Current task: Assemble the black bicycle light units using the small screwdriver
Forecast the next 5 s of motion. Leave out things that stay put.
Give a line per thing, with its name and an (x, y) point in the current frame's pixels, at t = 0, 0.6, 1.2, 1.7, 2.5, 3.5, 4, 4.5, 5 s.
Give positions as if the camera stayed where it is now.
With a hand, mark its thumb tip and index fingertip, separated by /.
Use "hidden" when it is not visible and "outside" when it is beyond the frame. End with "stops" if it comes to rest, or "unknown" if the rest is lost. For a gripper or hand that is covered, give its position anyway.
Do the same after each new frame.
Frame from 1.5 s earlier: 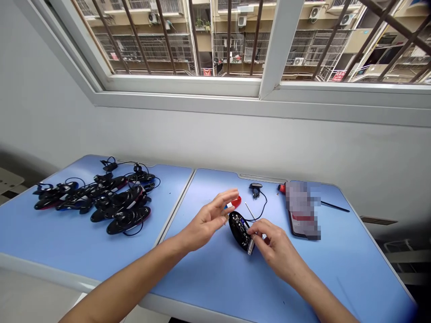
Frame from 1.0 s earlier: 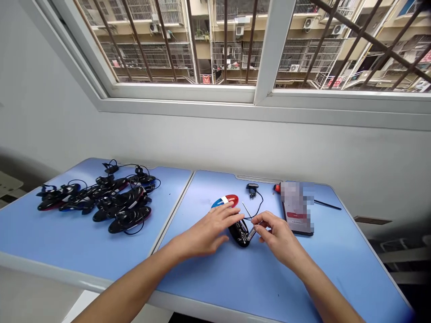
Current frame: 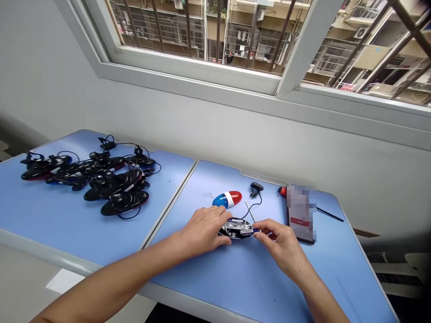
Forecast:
small clear and red screwdriver: (254, 220) (254, 220) (254, 220) (254, 220) (254, 220) (254, 220) (254, 220) (273, 241) (276, 233)
small cylindrical battery: (250, 231) (238, 236) (232, 233) (234, 233) hidden (239, 231) (243, 233) (237, 236) (237, 232)
left hand: (227, 242)/(229, 223) (228, 246)/(231, 225) (228, 240)/(231, 226) (229, 239)/(236, 225) (231, 234)/(236, 223) (241, 230)/(236, 217) (241, 232)/(237, 218) (233, 224)/(233, 215) (229, 209)/(233, 191)
right hand: (256, 231)/(251, 230) (251, 238)/(244, 238) (247, 232)/(237, 235) (245, 235)/(243, 231) (246, 238)/(241, 228) (248, 230)/(246, 214) (258, 226)/(255, 211) (267, 244)/(262, 236) (278, 234)/(268, 226)

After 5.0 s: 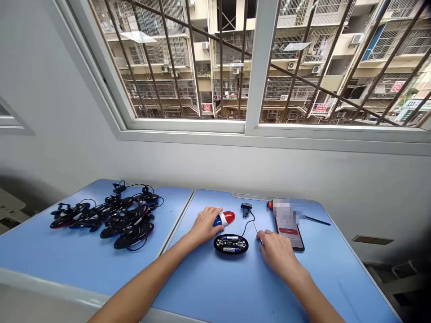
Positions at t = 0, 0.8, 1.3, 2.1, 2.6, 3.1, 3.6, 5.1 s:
black oval bicycle light body with wired button: (230, 244) (230, 244) (230, 244) (230, 244) (230, 244) (230, 244) (230, 244) (234, 253)
red, white and blue light cover: (223, 218) (211, 212) (211, 209) (212, 211) (212, 212) (211, 213) (218, 216) (232, 246)
small clear and red screwdriver: (260, 240) (260, 239) (256, 244) (248, 254) stops
left hand: (223, 228)/(225, 211) (210, 217)/(211, 207) (211, 216)/(211, 206) (210, 218)/(211, 206) (209, 217)/(211, 208) (208, 218)/(211, 208) (216, 222)/(219, 211) (226, 245)/(237, 235)
right hand: (269, 244)/(260, 240) (263, 241)/(260, 241) (231, 225)/(230, 226) (219, 224)/(221, 217) (209, 234)/(212, 225) (207, 228)/(212, 219) (275, 249)/(268, 246) (246, 252)/(243, 244)

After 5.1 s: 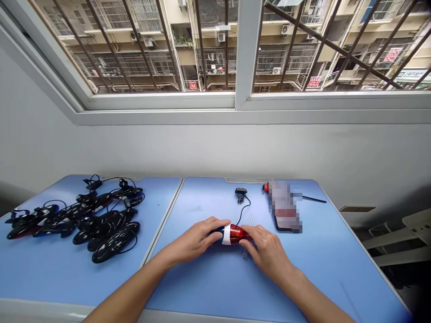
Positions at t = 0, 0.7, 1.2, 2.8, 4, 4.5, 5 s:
black oval bicycle light body with wired button: (230, 241) (228, 224) (224, 235) (228, 238) hidden (229, 238) (227, 238)
left hand: (221, 235)/(232, 223) (218, 235)/(219, 224) (214, 245)/(218, 230) (225, 249)/(232, 229) unknown
right hand: (243, 239)/(239, 231) (247, 236)/(244, 234) (242, 237)/(236, 239) (269, 232)/(266, 235) (265, 245)/(262, 245) (272, 237)/(264, 236) (269, 238)/(267, 243)

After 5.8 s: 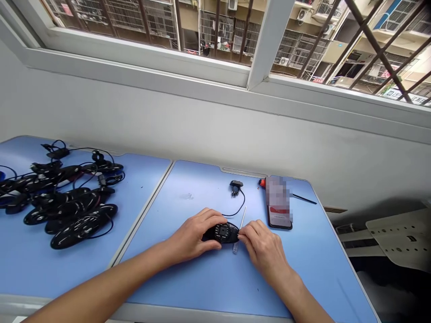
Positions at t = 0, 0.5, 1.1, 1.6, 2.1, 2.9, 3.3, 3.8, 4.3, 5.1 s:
black oval bicycle light body with wired button: (221, 233) (220, 231) (220, 231) (219, 230) (219, 229) (216, 222) stops
small clear and red screwdriver: (238, 235) (238, 235) (238, 235) (238, 235) (238, 235) (241, 234) (257, 202) (252, 213) (250, 215) (248, 217)
left hand: (219, 246)/(229, 225) (222, 244)/(228, 222) (221, 243)/(227, 222) (220, 240)/(227, 220) (219, 239)/(226, 220) (216, 233)/(221, 214) stops
right hand: (242, 232)/(241, 237) (240, 232)/(236, 233) (242, 234)/(236, 236) (242, 236)/(236, 237) (252, 232)/(243, 232) (247, 238)/(239, 247) (258, 205)/(263, 185) (254, 212)/(257, 199) (252, 213)/(254, 201) (245, 217)/(250, 202)

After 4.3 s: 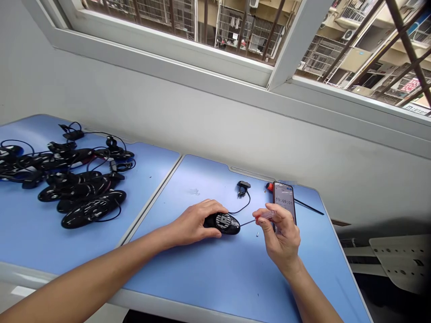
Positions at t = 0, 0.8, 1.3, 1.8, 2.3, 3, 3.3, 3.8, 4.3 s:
right hand: (261, 217)/(266, 206) (255, 221)/(263, 206) (269, 222)/(261, 212) (263, 219)/(271, 219) (265, 220)/(263, 212) (265, 219)/(265, 223) (259, 218)/(261, 203) (266, 225)/(258, 217) (260, 220)/(265, 225)

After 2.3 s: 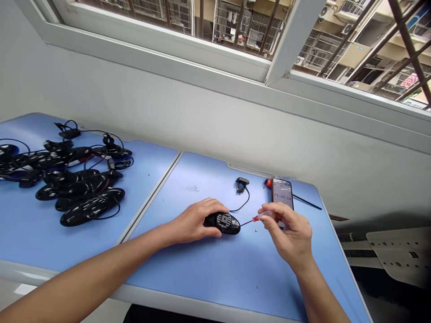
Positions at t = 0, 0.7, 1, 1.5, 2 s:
right hand: (264, 215)/(261, 207) (263, 214)/(263, 217) (258, 213)/(260, 198) (264, 220)/(256, 211) (258, 215)/(263, 220)

